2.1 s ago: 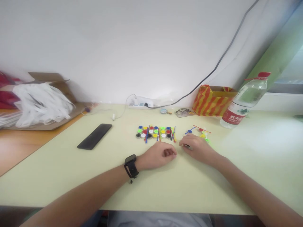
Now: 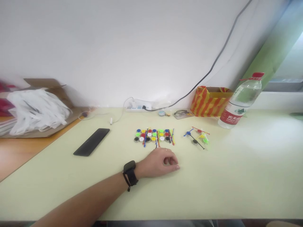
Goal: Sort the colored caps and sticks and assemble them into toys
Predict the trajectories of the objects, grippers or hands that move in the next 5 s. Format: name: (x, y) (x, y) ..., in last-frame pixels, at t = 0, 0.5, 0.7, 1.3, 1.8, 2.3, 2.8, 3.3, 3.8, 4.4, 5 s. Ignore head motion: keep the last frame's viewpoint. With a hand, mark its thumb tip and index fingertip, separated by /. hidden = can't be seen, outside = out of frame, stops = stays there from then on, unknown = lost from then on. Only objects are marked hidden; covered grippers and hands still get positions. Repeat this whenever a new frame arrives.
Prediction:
clear plastic bag: (163, 102) (163, 102) (163, 102) (163, 102) (163, 102) (165, 101) (171, 101) (167, 111) (168, 117) (163, 116) (166, 119)
left hand: (180, 170)/(177, 168) (180, 169)/(177, 168) (180, 169)/(177, 168) (177, 161)/(176, 161) (158, 121)/(159, 116) (161, 109)/(163, 102) (162, 101)/(160, 94) (150, 106)/(148, 104) (151, 111)/(151, 109) (154, 110)/(156, 101) (154, 116)/(152, 119)

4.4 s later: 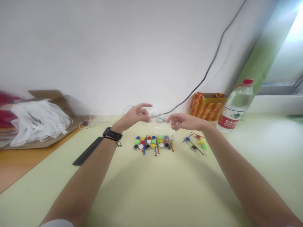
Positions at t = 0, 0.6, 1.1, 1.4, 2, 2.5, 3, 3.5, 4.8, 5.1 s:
clear plastic bag: (161, 123) (164, 126) (166, 123) (166, 117) (163, 117) (164, 120) (168, 124) (173, 126) (172, 119) (172, 119)
left hand: (153, 118)/(154, 108) (153, 123)/(151, 126) (151, 119)/(150, 122) (151, 115)/(152, 116) (152, 116)/(153, 115) (159, 120)/(162, 119) unknown
right hand: (172, 130)/(166, 125) (178, 130)/(178, 130) (178, 117)/(178, 113) (177, 108)/(181, 106) (174, 107)/(172, 112) (173, 119)/(162, 120) (169, 125)/(156, 125) (167, 123)/(153, 125) (189, 100)/(164, 112) (191, 97)/(164, 110)

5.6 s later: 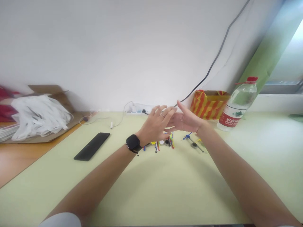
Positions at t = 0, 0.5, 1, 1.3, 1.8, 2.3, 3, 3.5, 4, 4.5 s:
clear plastic bag: (174, 122) (168, 118) (166, 122) (167, 122) (166, 123) (166, 125) stops
blue cap-and-stick toy: (187, 136) (187, 136) (187, 133) (185, 118) (171, 117) (164, 122) (167, 122) (156, 134) stops
red cap-and-stick toy: (198, 134) (198, 134) (198, 134) (198, 134) (198, 134) (198, 134) (198, 134) (199, 133) (193, 117) (182, 119)
left hand: (171, 131)/(179, 110) (163, 130)/(163, 112) (158, 128)/(163, 117) (158, 128)/(164, 119) (160, 120)/(169, 121) (163, 119)/(175, 123) (167, 128)/(173, 117) (166, 126)/(171, 120) (166, 121)/(172, 123) (166, 118)/(174, 123)
right hand: (178, 101)/(158, 118) (184, 112)/(180, 117) (192, 135)/(191, 133) (190, 116)/(192, 118) (176, 114)/(176, 114) (169, 117)/(172, 117) (173, 116)/(175, 116) (200, 134)/(203, 132) (194, 119)/(198, 122) (183, 117)/(187, 122)

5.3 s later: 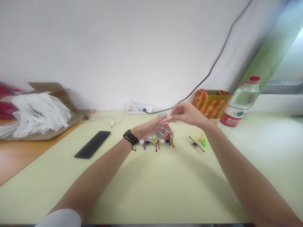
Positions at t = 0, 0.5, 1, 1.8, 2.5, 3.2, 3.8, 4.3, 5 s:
clear plastic bag: (164, 126) (163, 125) (163, 119) (168, 121) (171, 123) (171, 122) (172, 119) (170, 116) (169, 115)
blue cap-and-stick toy: (159, 134) (158, 135) (158, 127) (162, 119) (167, 124) hidden hidden (169, 126) (170, 120)
red cap-and-stick toy: (167, 125) (162, 134) (160, 129) (161, 122) (165, 125) hidden hidden (168, 120) (168, 116)
black cap-and-stick toy: (195, 144) (195, 144) (195, 144) (196, 141) (179, 112) (178, 119) (175, 127) (177, 132) (168, 127)
left hand: (167, 115)/(176, 123) (166, 113)/(176, 123) (165, 118)/(166, 124) (167, 125)/(165, 123) (171, 133)/(171, 128) (175, 134)/(174, 127) (173, 127)/(173, 122) (176, 137)/(178, 128) (174, 132)/(175, 124)
right hand: (172, 118)/(172, 118) (174, 122)/(174, 122) (186, 118)/(186, 117) (192, 139)/(191, 137) (181, 104)/(182, 104) (181, 112)/(179, 111) (178, 111)/(181, 113) (179, 105)/(179, 107) (179, 107)/(178, 108)

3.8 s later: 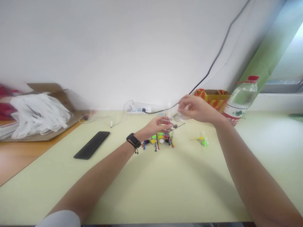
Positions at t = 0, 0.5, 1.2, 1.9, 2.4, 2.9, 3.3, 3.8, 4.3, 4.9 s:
clear plastic bag: (172, 119) (170, 115) (169, 115) (172, 121) (179, 124) (174, 145) (169, 143) (168, 148) (169, 150) (170, 151)
blue cap-and-stick toy: hidden (169, 126) (170, 120) (172, 128) (182, 129) (177, 154) (174, 150) (172, 156) (173, 160) (175, 160)
red cap-and-stick toy: hidden (169, 120) (168, 116) (169, 125) (180, 124) (180, 150) (174, 143) (171, 153) (170, 156) (167, 158)
black cap-and-stick toy: (175, 126) (177, 132) (169, 127) (172, 131) (172, 142) (173, 156) (170, 153) hidden hidden hidden
yellow cap-and-stick toy: (201, 139) (201, 139) (201, 139) (201, 139) (201, 139) (201, 139) (201, 139) (204, 137) (205, 134) (201, 130)
green cap-and-stick toy: (205, 143) (205, 143) (205, 143) (205, 143) (205, 143) (205, 143) (205, 143) (195, 144) (192, 144) (192, 144)
white cap-and-stick toy: (202, 134) (202, 134) (202, 134) (202, 134) (202, 134) (204, 139) (206, 142) (207, 146) (207, 141) (205, 137)
left hand: (173, 126)/(173, 121) (176, 136)/(178, 128) (174, 132)/(176, 123) (178, 136)/(176, 134) (179, 138)/(182, 124) (178, 168)/(180, 158) (176, 165)/(176, 149) (176, 170)/(176, 154) (177, 169)/(176, 155) (178, 173)/(178, 156)
right hand: (178, 110)/(181, 112) (179, 105)/(179, 106) (179, 106)/(178, 108) (173, 117)/(174, 116) (181, 120)/(185, 123) (182, 142)/(181, 141) (207, 137)/(198, 134) (200, 142)/(204, 145) (201, 135)/(205, 141) (202, 130)/(201, 133)

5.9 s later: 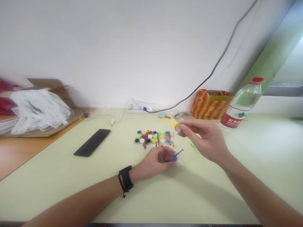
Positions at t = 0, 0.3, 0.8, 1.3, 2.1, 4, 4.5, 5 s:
yellow cap-and-stick toy: (177, 126) (184, 116) (190, 123) (199, 137) (181, 138) (170, 156) (171, 153) (171, 148)
right hand: (181, 128)/(178, 126) (190, 120)/(186, 119) (198, 121)/(195, 121) (210, 137)/(203, 134) (186, 130)/(186, 127) unknown

